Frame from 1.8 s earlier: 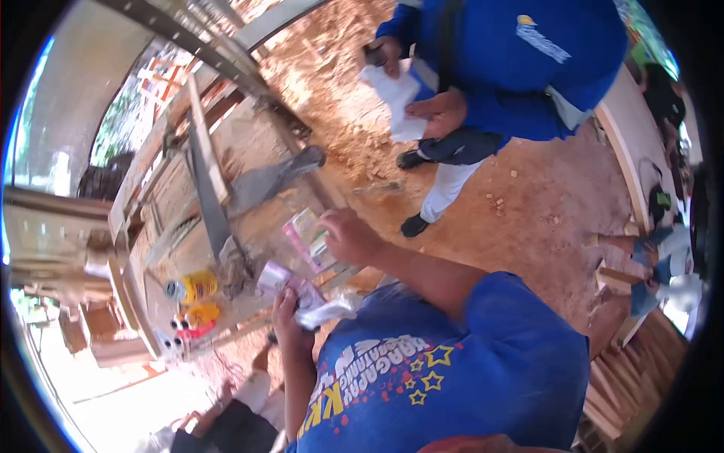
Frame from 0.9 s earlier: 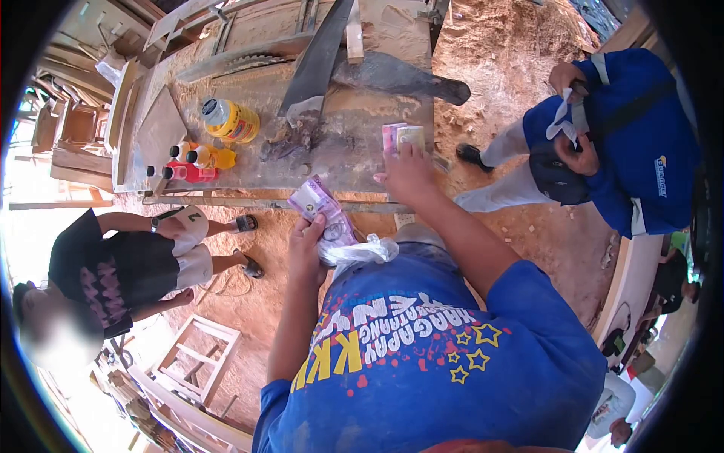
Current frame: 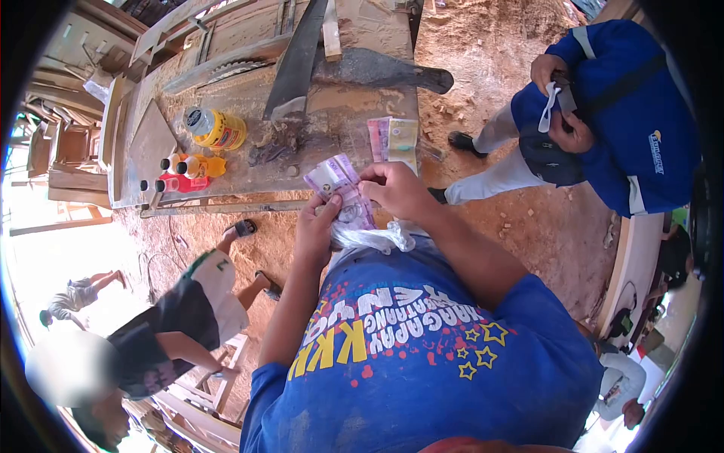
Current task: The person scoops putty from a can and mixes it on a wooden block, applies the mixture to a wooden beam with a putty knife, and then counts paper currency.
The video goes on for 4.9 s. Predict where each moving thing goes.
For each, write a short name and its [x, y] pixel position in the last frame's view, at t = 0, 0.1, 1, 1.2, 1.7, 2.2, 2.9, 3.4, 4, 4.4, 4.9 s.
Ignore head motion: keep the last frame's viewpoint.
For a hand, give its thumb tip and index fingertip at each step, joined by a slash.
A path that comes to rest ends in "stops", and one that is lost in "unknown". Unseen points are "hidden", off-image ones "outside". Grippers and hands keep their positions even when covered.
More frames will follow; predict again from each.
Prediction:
wad of purple banknotes: [339, 190] [336, 190] [304, 208] [300, 207] [310, 201] [320, 195] [370, 179] [364, 188] [349, 192] [278, 212] [236, 238]
stack of pink and yellow banknotes: [393, 140] [393, 140] [385, 150] [388, 151] [388, 154] [405, 140] [533, 146] [544, 141] [570, 116] [573, 99] [573, 99]
crumpled clear plastic bag: [372, 238] [374, 233] [345, 238] [342, 238] [346, 237] [351, 235] [388, 231] [389, 237] [382, 238] [322, 233] [276, 254]
single purple banknote: [348, 181] [363, 172] [391, 158] [394, 157] [394, 160] hidden hidden hidden hidden hidden hidden
left hand: [338, 197]/[344, 192] [339, 197]/[343, 192] [305, 214]/[309, 206] [302, 212]/[306, 205] [311, 207]/[316, 201] [322, 204]/[328, 198] [369, 188]/[373, 188] [364, 201]/[370, 193] [351, 202]/[357, 197] [283, 219]/[285, 208] [240, 243]/[242, 236]
right hand: [362, 186]/[360, 182] [379, 175]/[378, 171] [388, 153]/[383, 109] [391, 151]/[387, 116] [390, 147]/[390, 120] [408, 138]/[424, 105] [537, 156]/[560, 142] [547, 152]/[570, 148] [517, 151]/[533, 137] [410, 158]/[410, 155] [293, 181]/[288, 170]

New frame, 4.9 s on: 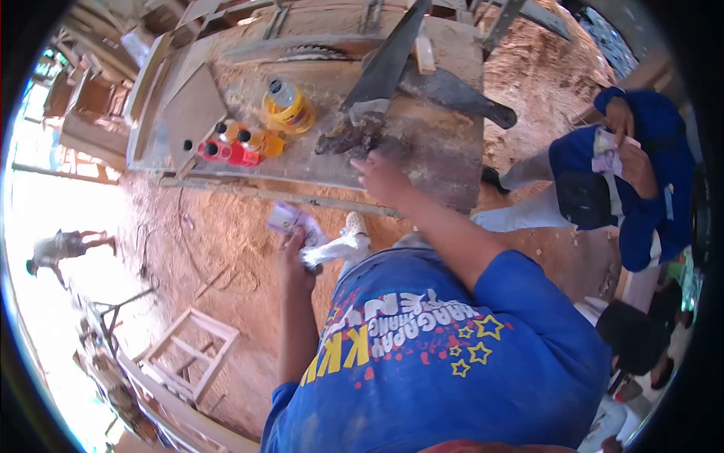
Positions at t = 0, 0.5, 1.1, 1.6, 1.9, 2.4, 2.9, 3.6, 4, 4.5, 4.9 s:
wad of purple banknotes: [294, 223] [292, 178] [416, 168] [473, 183] [482, 180] [475, 180] [463, 181] [473, 190] [509, 220] [489, 238] [455, 272]
crumpled clear plastic bag: [336, 248] [319, 220] [418, 221] [467, 213] [472, 224] [471, 238] [467, 236] [473, 235] [496, 269] [460, 284] [427, 310]
left hand: [299, 230]/[301, 223] [295, 190]/[300, 184] [414, 180]/[421, 177] [456, 192]/[462, 196] [465, 188]/[471, 191] [468, 201]/[466, 199] [463, 197]/[460, 197] [467, 204]/[465, 202] [502, 236]/[497, 230] [467, 250]/[468, 242] [443, 275]/[444, 272]
right hand: [362, 178]/[358, 167] [363, 180]/[367, 172] [429, 211]/[434, 184] [482, 201]/[478, 199] [494, 192]/[484, 198] [490, 189]/[479, 190] [468, 191]/[458, 191] [577, 192]/[570, 184] [515, 235]/[502, 226] [487, 250]/[481, 243] [454, 284]/[453, 273]

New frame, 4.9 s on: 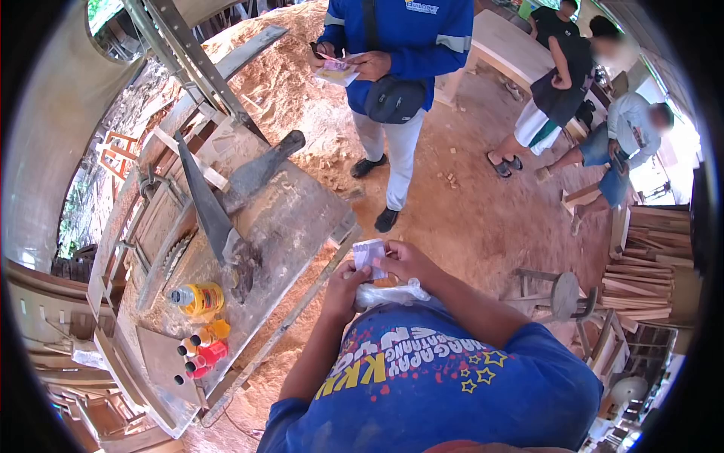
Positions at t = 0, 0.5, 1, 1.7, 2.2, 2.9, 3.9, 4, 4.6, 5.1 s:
wad of purple banknotes: [370, 256] [419, 242] [431, 238] [430, 238] [421, 236] [411, 238] [406, 242] [406, 242] [403, 245] [402, 248]
crumpled clear plastic bag: [391, 294] [432, 282] [443, 277] [441, 276] [433, 278] [427, 275] [421, 276] stops
left hand: [366, 267]/[368, 264] [415, 251]/[414, 249] [427, 247]/[425, 246] [425, 244]/[426, 242] [419, 247]/[420, 244] [406, 244]/[407, 246] [402, 248]/[403, 248] [401, 248]/[402, 248] [399, 251]/[400, 249] [399, 253]/[398, 254]
right hand: [377, 262]/[373, 257] [424, 248]/[418, 241] [434, 244]/[427, 238] [433, 243]/[428, 237] [425, 244]/[421, 236] [434, 228]/[435, 235] [440, 221]/[437, 240] [440, 220]/[437, 239] [433, 223]/[434, 240] [434, 227]/[434, 243]

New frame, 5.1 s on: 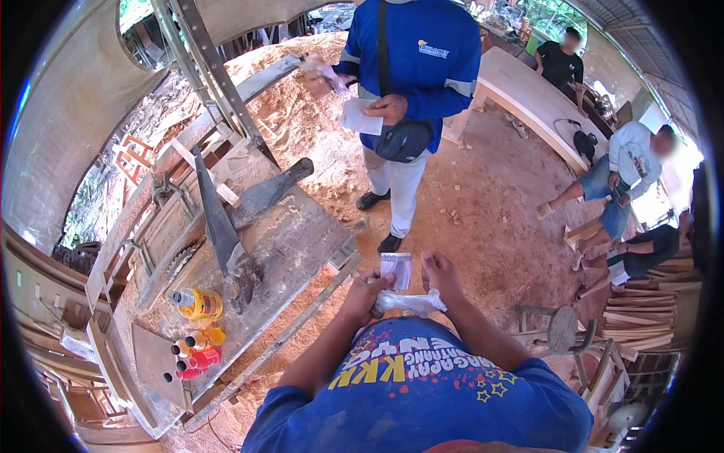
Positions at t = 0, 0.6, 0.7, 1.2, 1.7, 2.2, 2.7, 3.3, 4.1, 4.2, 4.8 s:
wad of purple banknotes: [395, 271] [395, 276] [395, 277] [388, 279] [390, 279] [392, 276] [400, 282] [398, 289] [371, 334] [364, 341] [342, 353]
crumpled clear plastic bag: [409, 302] [409, 308] [409, 309] [402, 314] [403, 314] [404, 312] [413, 316] [427, 307] [409, 348] [402, 356] [383, 370]
left hand: [391, 276]/[391, 276] [390, 281]/[390, 282] [390, 282]/[390, 282] [384, 285]/[384, 285] [385, 286]/[387, 284] [384, 283]/[387, 283] [394, 286]/[398, 284] [403, 301]/[403, 297] [376, 344]/[377, 337] [368, 351]/[368, 343] [346, 367]/[346, 360]
right hand: [425, 252]/[425, 268] [421, 257]/[422, 273] [420, 258]/[421, 274] [398, 272]/[396, 278] [395, 274]/[394, 277] [397, 276]/[394, 274] [405, 283]/[402, 280] [405, 290]/[397, 290] [376, 334]/[368, 331] [368, 340]/[361, 336] [349, 356]/[343, 350]

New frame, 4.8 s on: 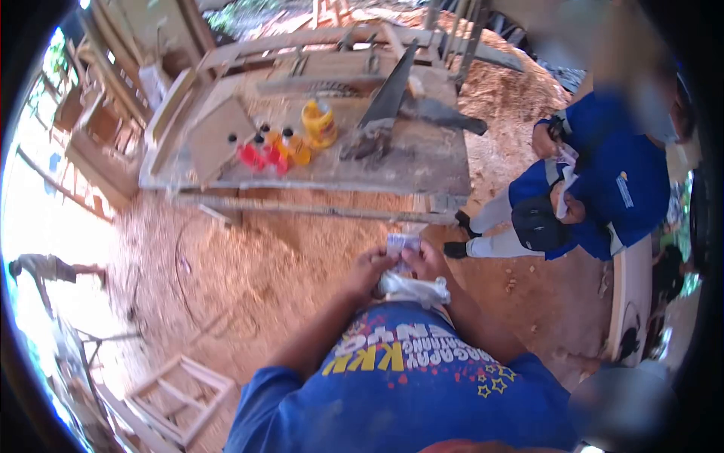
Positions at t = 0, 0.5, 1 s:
wad of purple banknotes: [403, 246] [386, 237] [188, 228]
crumpled clear plastic bag: [414, 289] [407, 274] [212, 244]
left hand: [395, 257]/[398, 254] [383, 245]/[386, 242] [191, 239]/[200, 231]
right hand: [405, 253]/[402, 246] [390, 237]/[384, 234] [378, 189]/[380, 196]

